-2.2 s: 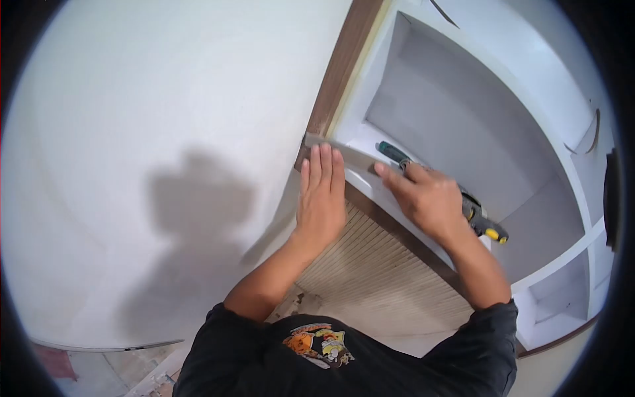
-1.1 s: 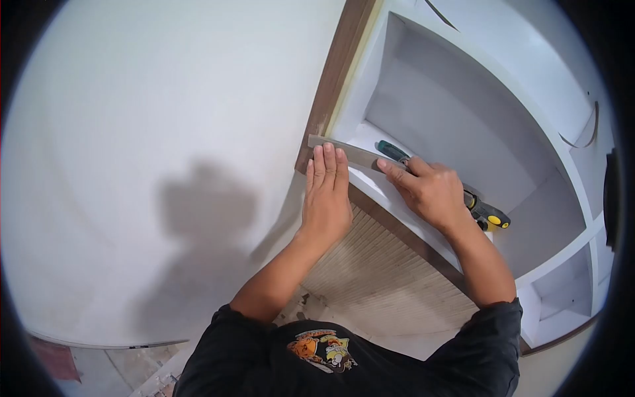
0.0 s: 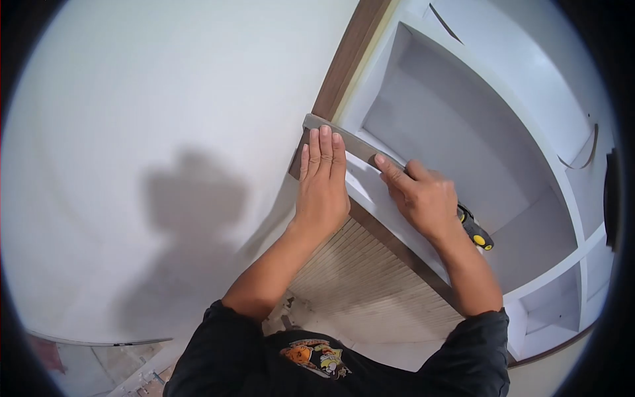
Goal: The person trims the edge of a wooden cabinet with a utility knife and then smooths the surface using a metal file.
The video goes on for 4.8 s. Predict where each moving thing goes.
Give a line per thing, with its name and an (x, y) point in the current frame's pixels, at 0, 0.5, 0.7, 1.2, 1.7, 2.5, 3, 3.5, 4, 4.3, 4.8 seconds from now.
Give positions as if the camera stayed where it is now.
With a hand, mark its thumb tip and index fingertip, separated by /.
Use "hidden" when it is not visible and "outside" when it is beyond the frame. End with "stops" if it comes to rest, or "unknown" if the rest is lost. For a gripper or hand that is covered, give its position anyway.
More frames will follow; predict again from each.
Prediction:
flat metal file with black and yellow handle: (368, 153) (367, 161) (370, 175) (367, 176) (361, 173) (358, 171) (356, 165) (358, 163) (359, 181) (364, 178) (371, 169)
right hand: (395, 186)/(380, 166) (391, 186)/(379, 166) (391, 194)/(378, 177) (395, 195)/(376, 178) (388, 193)/(370, 177) (388, 191)/(367, 174) (389, 182)/(368, 169) (390, 182)/(368, 163) (389, 194)/(366, 177) (391, 194)/(371, 176) (391, 189)/(380, 170)

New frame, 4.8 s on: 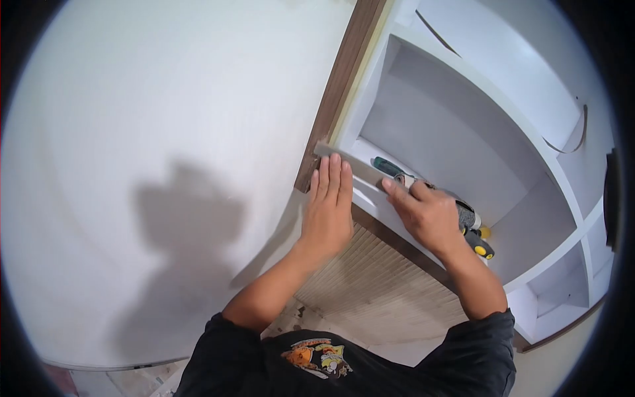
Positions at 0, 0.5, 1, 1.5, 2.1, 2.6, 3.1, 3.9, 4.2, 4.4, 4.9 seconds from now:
flat metal file with black and yellow handle: (376, 178) (379, 157) (379, 154) (384, 161) (390, 156) (390, 155) (392, 141) (394, 125) (397, 129) (394, 151) (451, 192)
left hand: (339, 201)/(342, 162) (345, 184)/(346, 145) (347, 179)/(351, 137) (349, 170)/(352, 127) (358, 174)/(360, 133) (359, 170)/(362, 126) (358, 160)/(360, 116) (367, 142)/(366, 99) (371, 143)/(368, 100) (359, 167)/(365, 122) (339, 126)/(335, 112)
right hand: (396, 195)/(385, 178) (401, 184)/(388, 164) (400, 183)/(388, 163) (402, 186)/(393, 165) (405, 183)/(397, 161) (405, 185)/(399, 163) (406, 171)/(398, 147) (407, 160)/(402, 135) (410, 161)/(404, 135) (407, 179)/(400, 155) (447, 238)/(468, 204)

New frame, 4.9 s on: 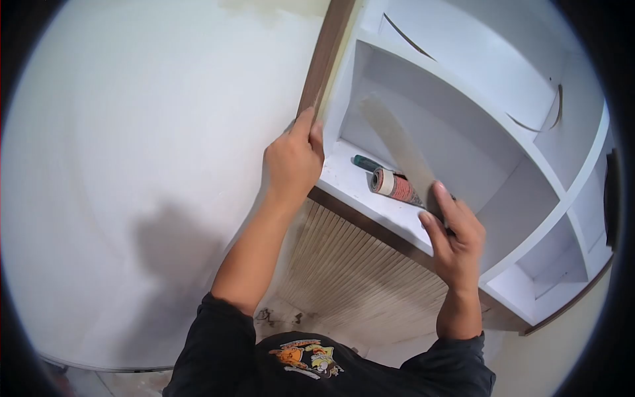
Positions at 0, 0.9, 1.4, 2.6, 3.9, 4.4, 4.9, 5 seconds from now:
flat metal file with black and yellow handle: (419, 174) (349, 279) (353, 287) (372, 177) (356, 171) (350, 164) (356, 142) (357, 152)
left hand: (314, 126)/(310, 114) (307, 146)/(296, 137) (304, 148)/(300, 152) (299, 160)/(298, 159) (362, 202)/(336, 162) (355, 193)/(330, 156) (363, 170)/(336, 130) (361, 188)/(337, 148)
right hand: (421, 217)/(436, 182) (356, 305)/(356, 284) (361, 308)/(360, 286) (391, 207)/(387, 179) (370, 187)/(360, 169) (372, 184)/(358, 165) (377, 164)/(365, 143) (378, 179)/(367, 159)

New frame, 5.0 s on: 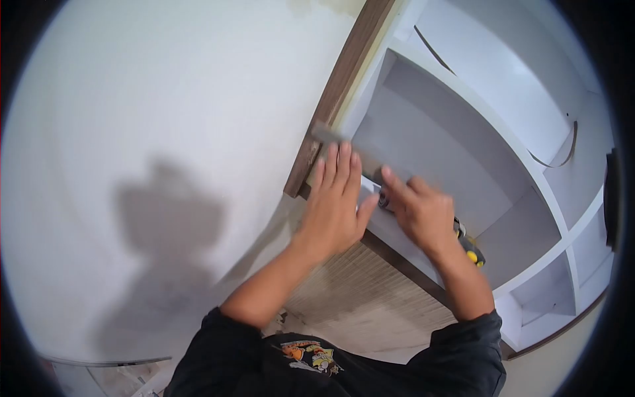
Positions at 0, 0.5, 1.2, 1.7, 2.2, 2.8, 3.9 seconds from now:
flat metal file with black and yellow handle: (374, 168) (377, 154) (376, 176) (375, 164) (367, 168) (371, 167) (394, 231)
left hand: (373, 205)/(353, 161) (376, 190)/(358, 143) (371, 209)/(356, 164) (373, 197)/(355, 151) (365, 200)/(348, 156) (370, 200)/(354, 155) (379, 228)/(390, 215)
right hand: (391, 198)/(383, 176) (391, 185)/(385, 161) (392, 201)/(385, 180) (391, 194)/(384, 172) (382, 194)/(376, 170) (387, 193)/(380, 170) (393, 242)/(398, 229)

